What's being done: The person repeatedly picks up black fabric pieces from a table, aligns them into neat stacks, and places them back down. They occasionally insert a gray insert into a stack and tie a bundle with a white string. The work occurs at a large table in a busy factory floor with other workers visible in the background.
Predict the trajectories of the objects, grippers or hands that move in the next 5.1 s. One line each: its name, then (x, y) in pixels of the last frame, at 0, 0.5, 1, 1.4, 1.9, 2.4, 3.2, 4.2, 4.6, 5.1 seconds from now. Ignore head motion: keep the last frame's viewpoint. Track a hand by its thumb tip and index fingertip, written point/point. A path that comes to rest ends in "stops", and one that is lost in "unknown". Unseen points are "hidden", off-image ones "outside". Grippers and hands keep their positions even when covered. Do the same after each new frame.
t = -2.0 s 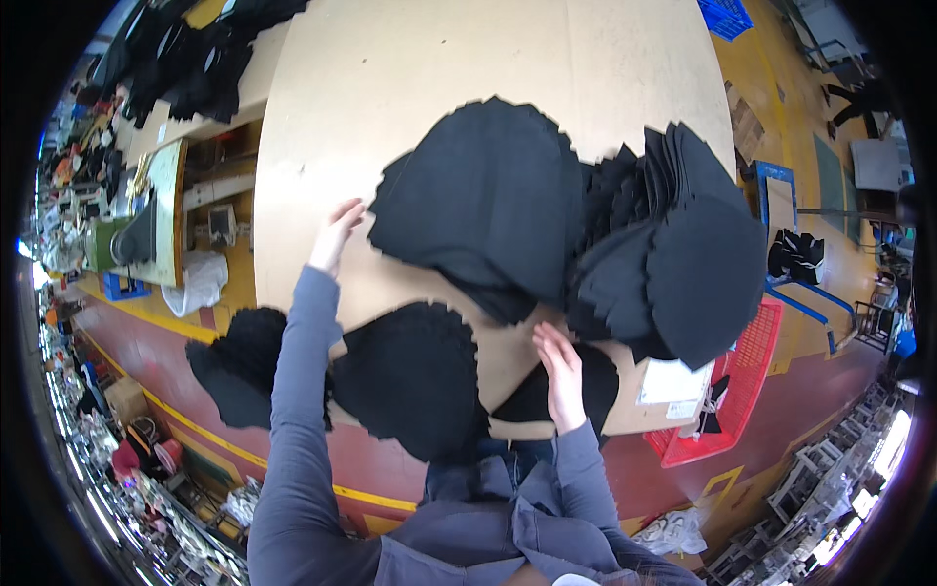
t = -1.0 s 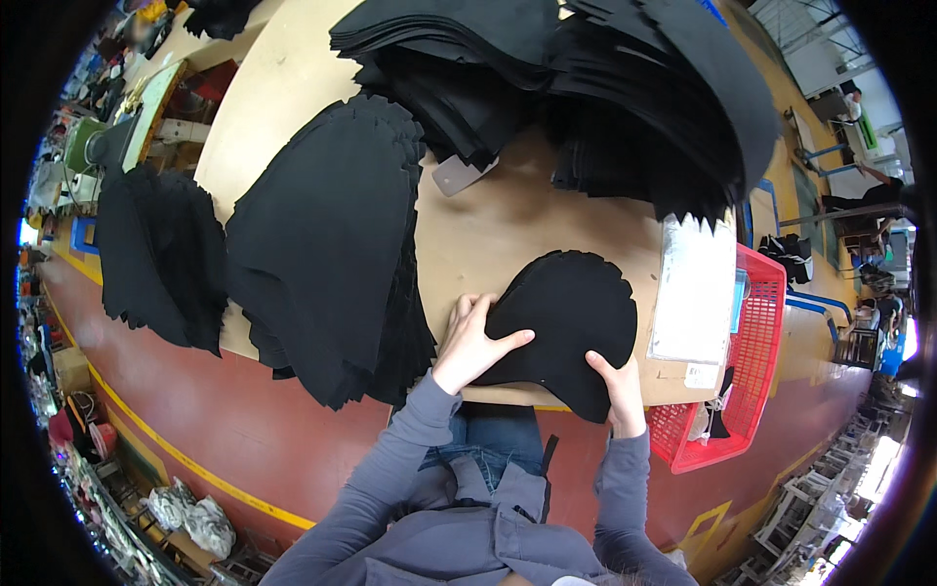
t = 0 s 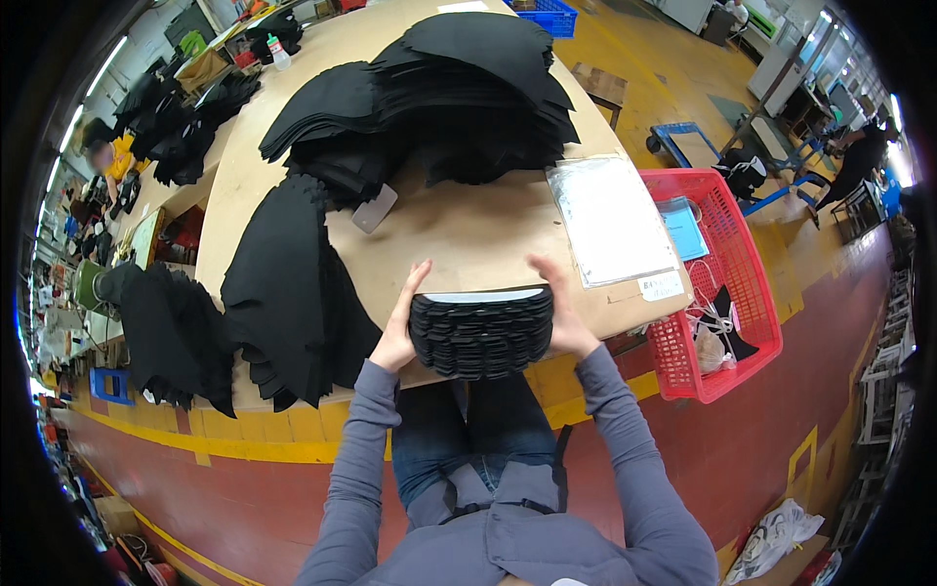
thick stack of black fabric pieces: (480, 333) (478, 323) (482, 337) (491, 323) (449, 287) (422, 327) (431, 315) (518, 293) (509, 271) (513, 286)
thin stack of black fabric pieces: hidden hidden hidden hidden hidden hidden hidden (267, 203) (138, 309) (153, 326)
left hand: (447, 324)/(425, 266) (431, 295)/(434, 278) (443, 310)/(433, 296) (440, 302)/(438, 291) (412, 312)/(470, 304) (430, 339)/(452, 332) (438, 322)/(466, 309) (500, 287)/(490, 290) (487, 314)/(517, 307) (493, 280)/(498, 285)
right hand: (515, 328)/(538, 255) (524, 308)/(527, 283) (520, 325)/(517, 293) (525, 328)/(522, 307) (470, 350)/(491, 321) (458, 363)/(466, 316) (475, 344)/(479, 316) (359, 195)/(365, 205) (161, 309)/(172, 287) (514, 303)/(518, 280)

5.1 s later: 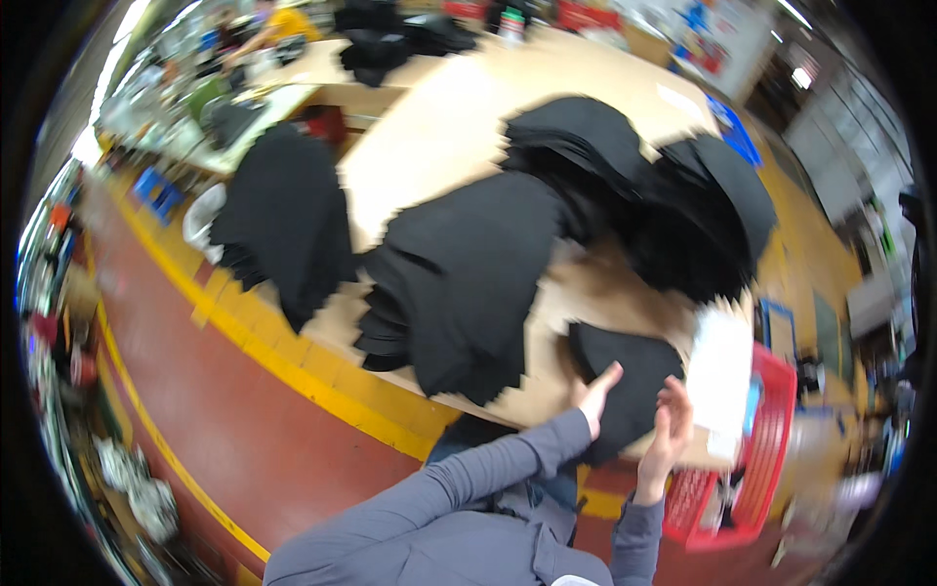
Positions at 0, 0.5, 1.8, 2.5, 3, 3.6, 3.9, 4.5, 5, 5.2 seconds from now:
thick stack of black fabric pieces: (627, 384) (609, 377) (583, 387) (603, 381) (620, 393) stops
left hand: (619, 372)/(611, 374) (585, 395)/(577, 374) (592, 388)/(615, 388) (589, 389)/(611, 398) unknown
right hand: (655, 411)/(664, 395) (702, 400)/(670, 370) (678, 434)/(692, 404) (636, 437)/(657, 405) (647, 417)/(668, 388) (658, 434)/(674, 417) (633, 433)/(664, 407) (642, 434)/(662, 412) (628, 444)/(667, 407) (636, 443)/(668, 409)

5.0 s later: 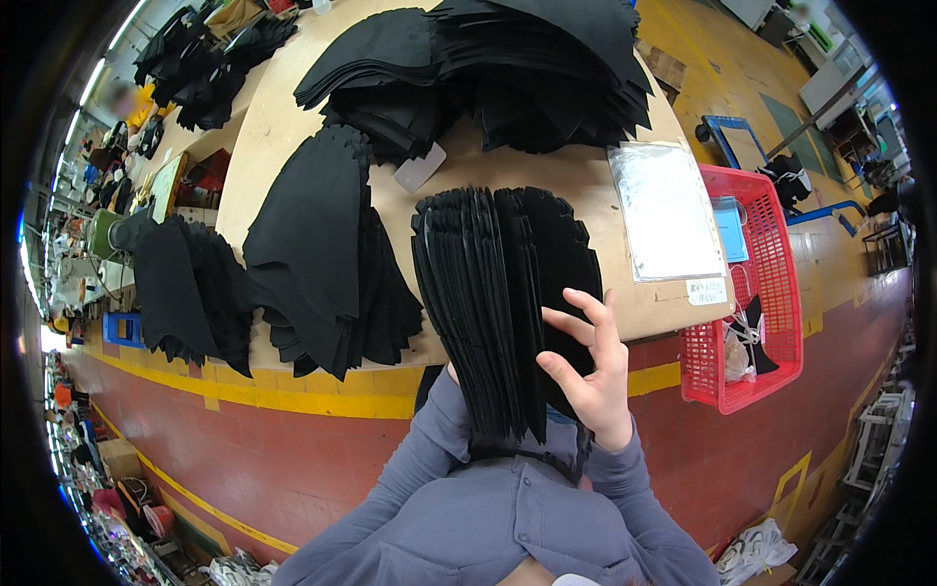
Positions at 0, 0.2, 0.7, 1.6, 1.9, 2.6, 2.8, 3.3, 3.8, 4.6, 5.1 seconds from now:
right hand: (536, 356)/(566, 293) (550, 349)/(568, 296) (516, 359)/(562, 292) (518, 358)/(561, 306) (512, 346)/(558, 288) (543, 331)/(567, 290) (536, 334)/(537, 312) (532, 335)/(531, 314) (531, 344)/(533, 316) (544, 348)/(541, 330) (530, 349)/(544, 319)

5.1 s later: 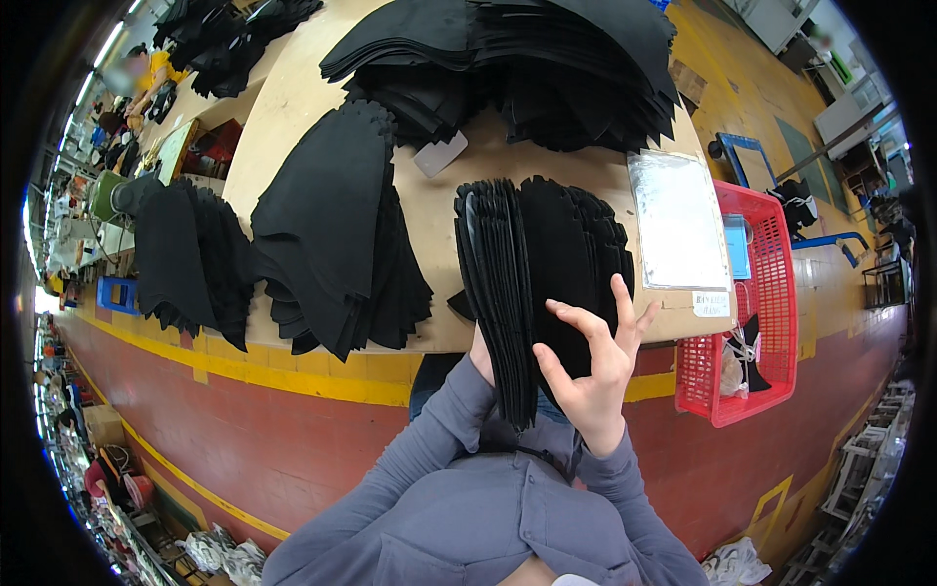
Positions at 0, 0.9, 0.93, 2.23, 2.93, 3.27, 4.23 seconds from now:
thick stack of black fabric pieces: (537, 286) (543, 293) (544, 293) (548, 287) (557, 287) (559, 284) (568, 266)
right hand: (543, 343)/(561, 314) (534, 355)/(552, 323) (535, 355)/(553, 324) (558, 344)/(553, 327) (544, 347)/(564, 314) (555, 348)/(563, 321) (636, 294)/(633, 280)

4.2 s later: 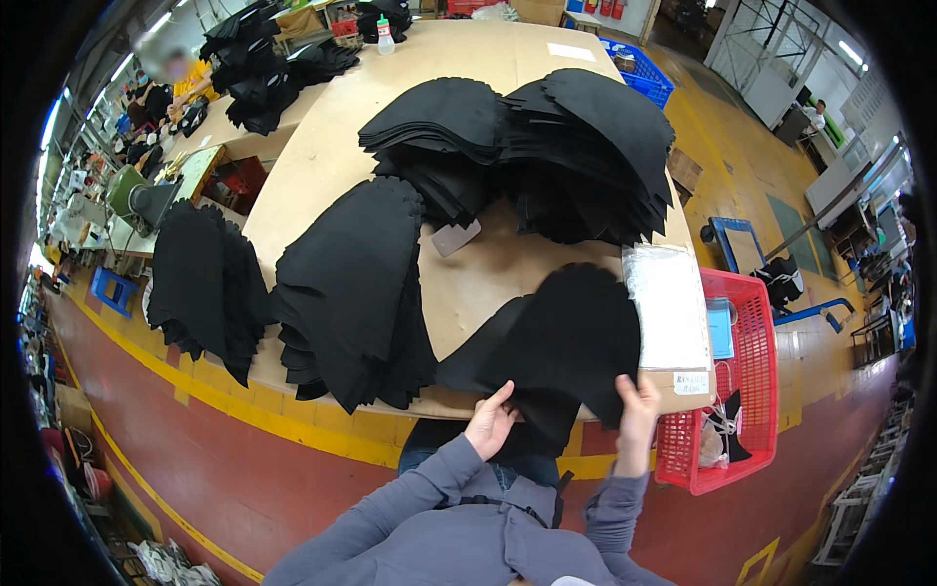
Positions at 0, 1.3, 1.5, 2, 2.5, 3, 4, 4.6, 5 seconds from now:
thin stack of black fabric pieces: (189, 271) (189, 271) (189, 271) (189, 271) (189, 271) (193, 264) (385, 399) (376, 382) (365, 371)
large staggered pile of black fabric pieces: (351, 293) (351, 293) (351, 293) (358, 289) (334, 246) stops
left hand: (511, 384)/(516, 378) (502, 426)/(515, 418) (372, 410)/(387, 409) (344, 329)/(376, 319) (275, 321)/(285, 320) (199, 272)/(177, 301) (332, 424)/(302, 364) (343, 390)/(299, 332) (362, 389)/(319, 336)
right hand: (623, 375)/(621, 363) (581, 349)/(598, 324) (586, 324)/(618, 289) (451, 259)/(432, 265) (448, 272)/(454, 270) (412, 352)/(409, 335) (518, 332)/(457, 324) (426, 391)/(433, 353) (400, 403)/(408, 339)

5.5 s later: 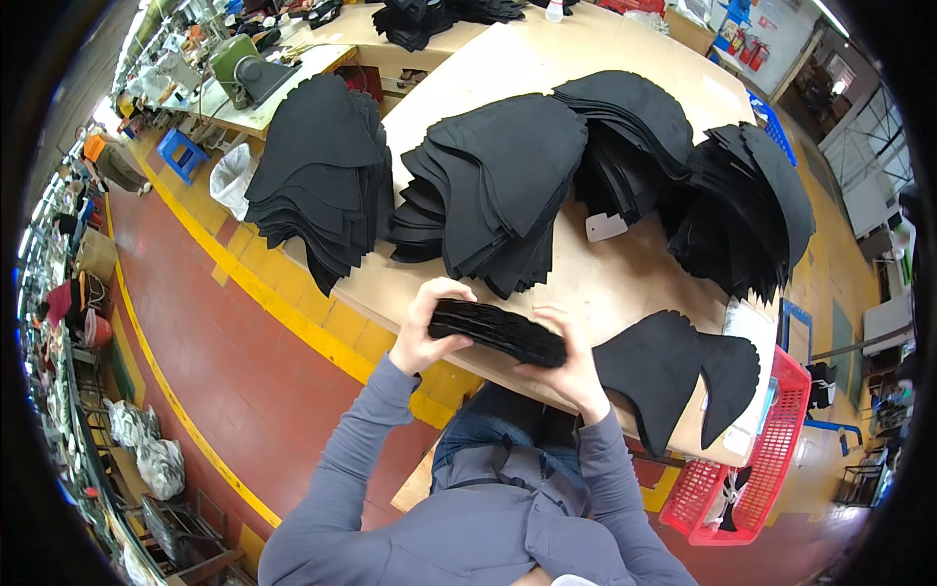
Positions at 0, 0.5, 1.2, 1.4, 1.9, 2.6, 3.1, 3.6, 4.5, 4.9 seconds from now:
thin stack of black fabric pieces: (496, 331) (484, 323) (477, 316) (473, 314) (522, 363) (520, 361) stops
small bunch of black fabric pieces: (318, 129) (318, 129) (318, 129) (318, 129) (318, 129) (261, 111) (307, 155) stops
left hand: (470, 345)/(457, 283) (455, 340)/(444, 311) (472, 336)/(439, 292) (457, 332)/(430, 298) (352, 224)/(327, 204) (286, 171)/(299, 141) (351, 223)/(344, 186) (385, 284)/(380, 245) (350, 192)/(317, 168) (370, 193)/(332, 162)
right hand: (519, 361)/(537, 313) (605, 339)/(585, 300) (530, 317)/(552, 275) (512, 341)/(572, 287) (563, 367)/(572, 345) (559, 365)/(571, 346) (559, 365)/(572, 347) (604, 359)/(573, 348) (550, 384)/(581, 342) (549, 382)/(582, 342)

